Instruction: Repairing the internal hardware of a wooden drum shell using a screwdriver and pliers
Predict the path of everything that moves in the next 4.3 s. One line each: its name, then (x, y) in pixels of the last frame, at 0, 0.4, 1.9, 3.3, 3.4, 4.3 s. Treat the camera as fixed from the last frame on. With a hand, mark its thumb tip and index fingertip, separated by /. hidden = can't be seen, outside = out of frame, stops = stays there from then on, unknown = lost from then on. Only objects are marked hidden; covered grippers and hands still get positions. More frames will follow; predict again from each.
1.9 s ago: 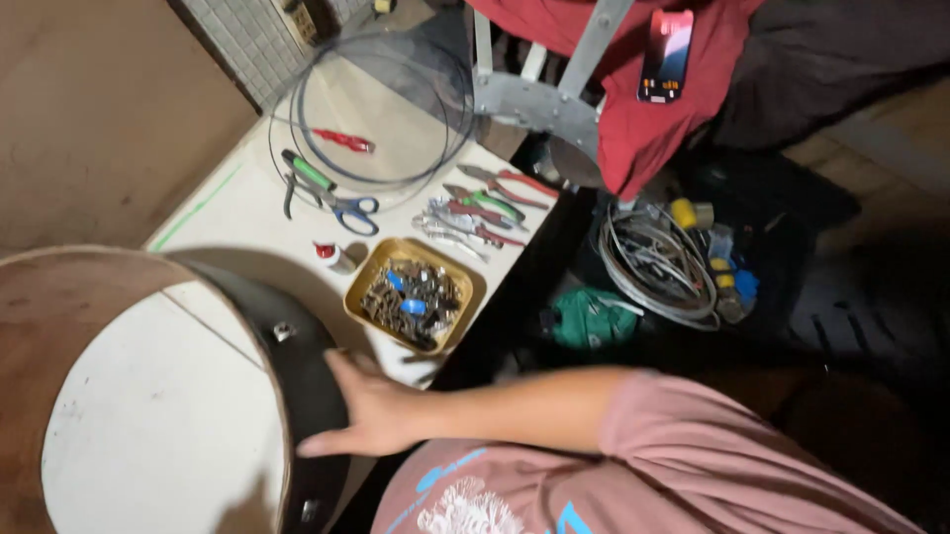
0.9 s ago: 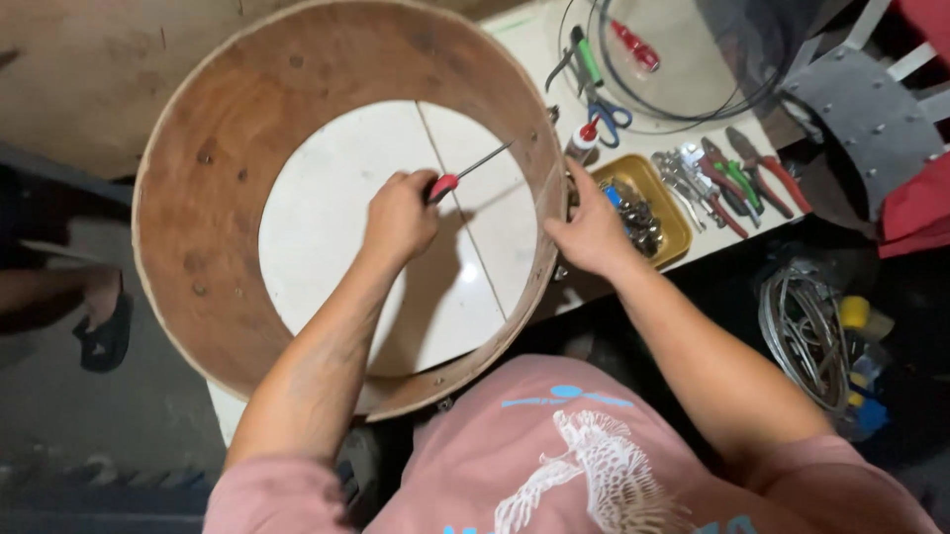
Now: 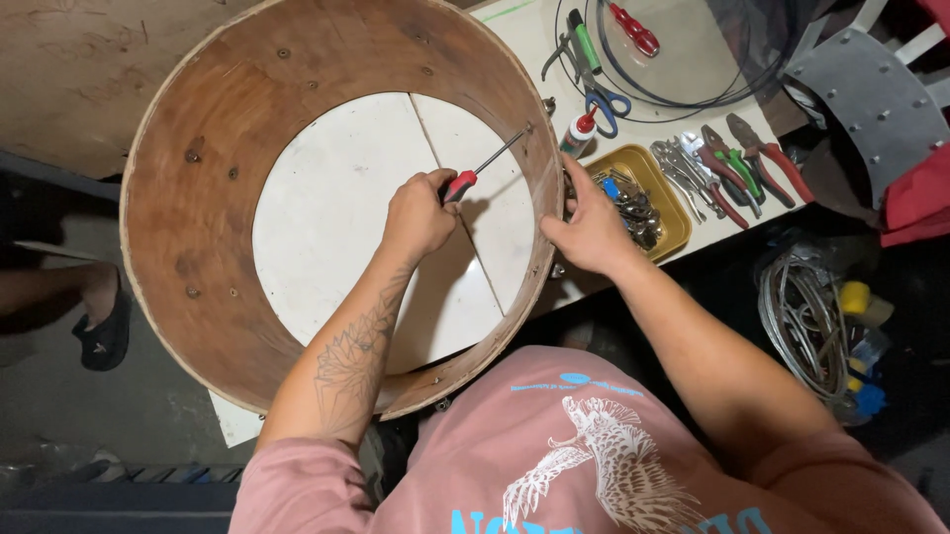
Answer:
wooden drum shell: (343, 205) (343, 205) (344, 210) (321, 210) stops
red and black screwdriver: (472, 175) (465, 164) (462, 171) (454, 168) (456, 172) (459, 175)
chrome drum lug: (549, 105) (549, 105) (561, 137) (551, 153) stops
small metal screw: (527, 131) (529, 131) (527, 145) (522, 152) stops
left hand: (456, 207)/(453, 178) (443, 192)/(443, 168) (434, 180)/(436, 181) (406, 158)/(414, 175) (406, 161)/(417, 181) (416, 172)/(419, 190)
right hand: (546, 225)/(564, 159) (544, 225)/(562, 160) (539, 156)/(553, 114) (552, 164)/(551, 157) (552, 144)/(549, 141) (554, 116)/(543, 129)

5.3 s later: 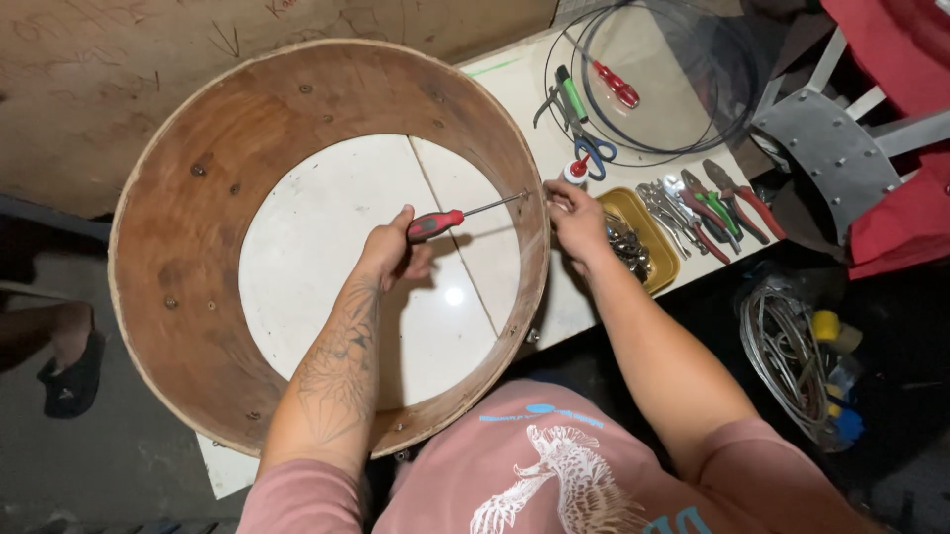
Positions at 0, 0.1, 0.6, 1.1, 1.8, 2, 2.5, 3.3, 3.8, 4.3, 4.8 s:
red and black screwdriver: (460, 215) (457, 210) (459, 213) (458, 214) (454, 210) (458, 210) (454, 268) (491, 248) (500, 255) stops
left hand: (412, 208)/(423, 231) (416, 215)/(422, 220) (410, 210)/(410, 207) (408, 203)/(413, 219) (402, 202)/(408, 212) (421, 214)/(425, 214) (493, 202)/(494, 198) (517, 200)/(516, 192) (515, 195)/(520, 205) stops
right hand: (549, 205)/(550, 182) (549, 206)/(549, 180) (547, 202)/(548, 177) (544, 203)/(546, 178) (544, 201)/(547, 178) (545, 204)/(546, 179) (550, 200)/(548, 181) (546, 198)/(544, 186) (543, 206)/(541, 186) (545, 169)/(531, 176) (562, 161)/(539, 178)

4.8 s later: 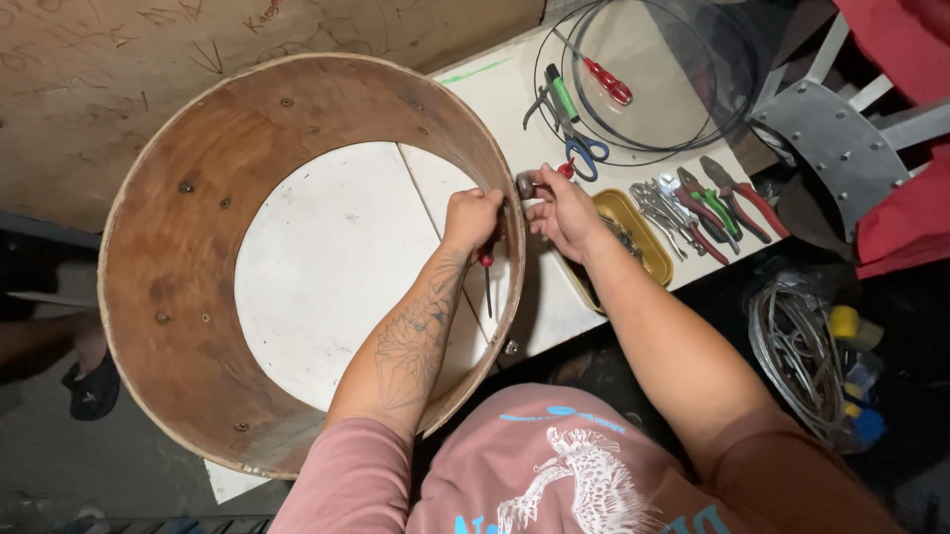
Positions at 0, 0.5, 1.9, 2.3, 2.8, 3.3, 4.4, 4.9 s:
wooden drum shell: (312, 264) (312, 264) (312, 264) (312, 264) (312, 264) (312, 264) (345, 246) (338, 254)
red and black screwdriver: (485, 261) (484, 260) (484, 255) (484, 255) (457, 263) (492, 264) (430, 439) outside
chrome drum lug: (527, 185) (533, 202) (523, 177) (530, 215) (562, 219) (626, 239) hidden hidden
small metal screw: (505, 197) (505, 197) (503, 192) (505, 194) (478, 194) hidden hidden hidden
left hand: (507, 201)/(507, 216) (506, 199)/(504, 216) (506, 199)/(505, 214) (508, 200)/(507, 215) (474, 200)/(473, 215) (604, 229)/(581, 226) (460, 426)/(424, 405) outside
right hand: (543, 166)/(522, 183) (545, 172)/(518, 192) (547, 161)/(524, 179) (523, 210)/(521, 204) (563, 217)/(559, 199) (635, 239)/(635, 228) (506, 306)/(531, 231) (521, 224)/(511, 170)

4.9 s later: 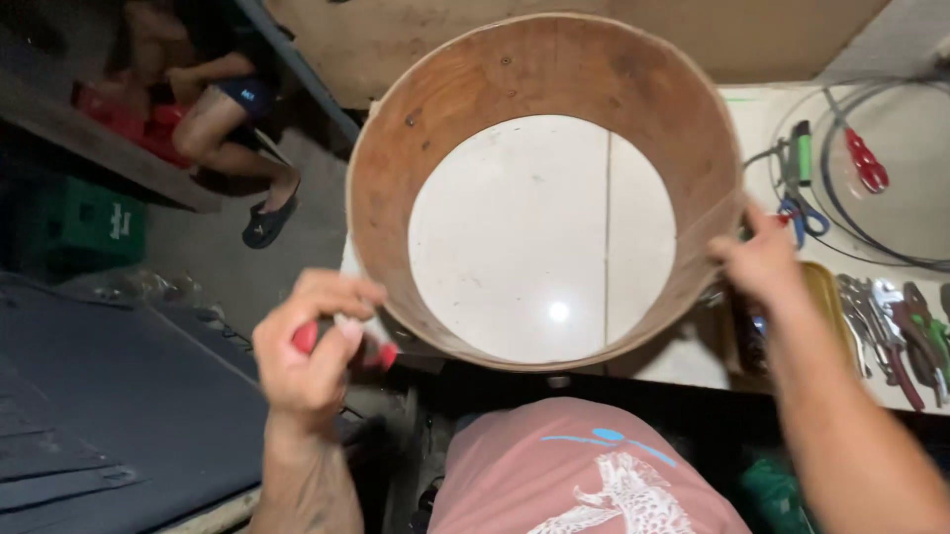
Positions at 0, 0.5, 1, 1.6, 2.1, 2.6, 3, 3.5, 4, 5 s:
wooden drum shell: (545, 193) (528, 179) (515, 186) (508, 193) (506, 196) (493, 193) stops
red and black screwdriver: (364, 350) (521, 201) (611, 249) (617, 244) (619, 244) (612, 235) (682, 269) (771, 325) (858, 336) hidden
dark red slip-joint pliers: (908, 335) (908, 335) (908, 335) (908, 335) (908, 335) (908, 335) (908, 335) (887, 313) outside (627, 239)
chrome drum lug: (736, 237) (736, 237) (736, 237) (736, 237) (736, 237) (736, 237) (736, 237) (736, 237) (736, 237) (735, 265)
left hand: (362, 325)/(376, 315) (471, 147)/(492, 179) (580, 252)/(584, 234) (584, 249)/(591, 231) (583, 248)/(592, 231) (584, 240)/(587, 223) (672, 274)/(691, 255) (761, 347)/(759, 324) (908, 365)/(896, 319) (602, 247)/(606, 240)
right hand: (715, 249)/(730, 197) (757, 243)/(752, 236) (659, 305)/(681, 281) (670, 295)/(688, 267) (663, 292)/(686, 266) (705, 302)/(715, 288) (866, 357)/(867, 349) (889, 338)/(897, 330) outside (744, 230)/(741, 238)

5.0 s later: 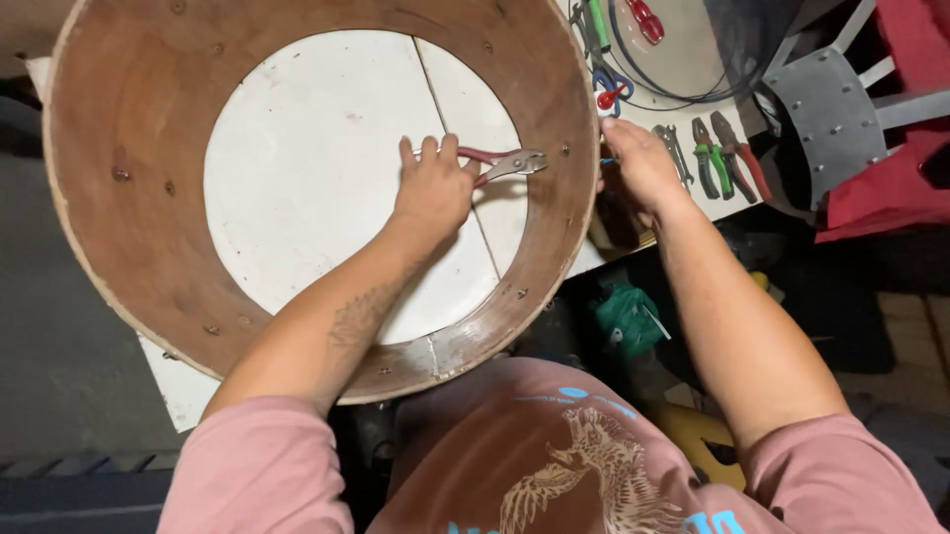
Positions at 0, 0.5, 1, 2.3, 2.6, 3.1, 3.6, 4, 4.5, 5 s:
dark red slip-joint pliers: (493, 163) (508, 151) (509, 149) (510, 166) (508, 166) (506, 159) (511, 152) (512, 151) (512, 150) (509, 162)
chrome drum lug: (609, 160) hidden hidden (605, 141) (603, 143) stops
left hand: (471, 181)/(470, 171) (493, 162)/(486, 145) (496, 161)/(487, 141) (468, 189)/(478, 196) (473, 191)/(483, 192) (486, 173)/(477, 170) (494, 164)/(482, 146) (497, 165)/(486, 141) (496, 164)/(486, 140) (475, 183)/(473, 185)
right hand: (604, 121)/(597, 128) (592, 130)/(588, 123) (596, 128)/(590, 126) (584, 121)/(566, 131) (586, 129)/(575, 133) (587, 122)/(587, 171) (589, 123)/(578, 168) (591, 125)/(577, 170) (589, 122)/(578, 167) (592, 122)/(588, 173)

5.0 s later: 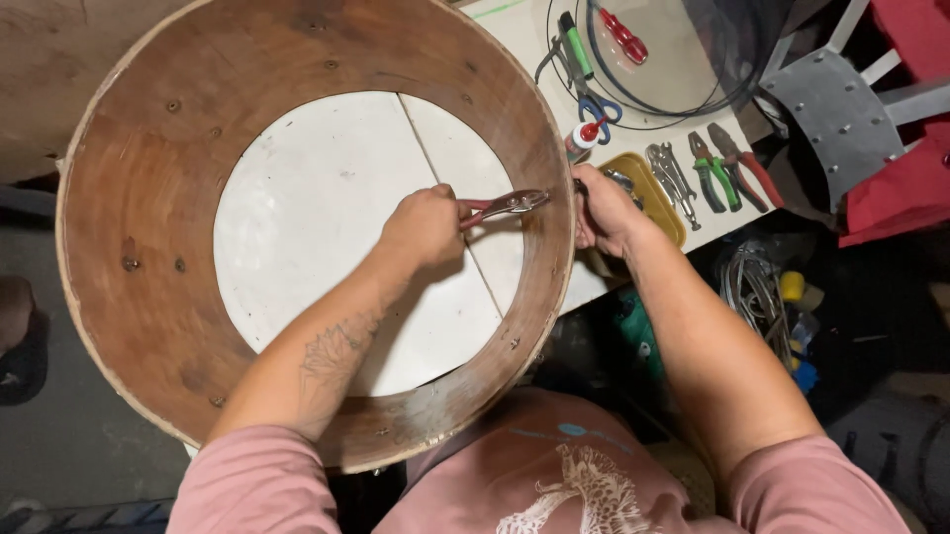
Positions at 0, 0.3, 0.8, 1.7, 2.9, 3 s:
chrome drum lug: (580, 190) (582, 192) (579, 198) (573, 209) (560, 184) (569, 201)
right hand: (569, 161)/(571, 212) (567, 206)/(558, 206) (562, 172)/(554, 170) (587, 190)/(562, 206) (599, 174)/(563, 176) (599, 176)/(562, 178)

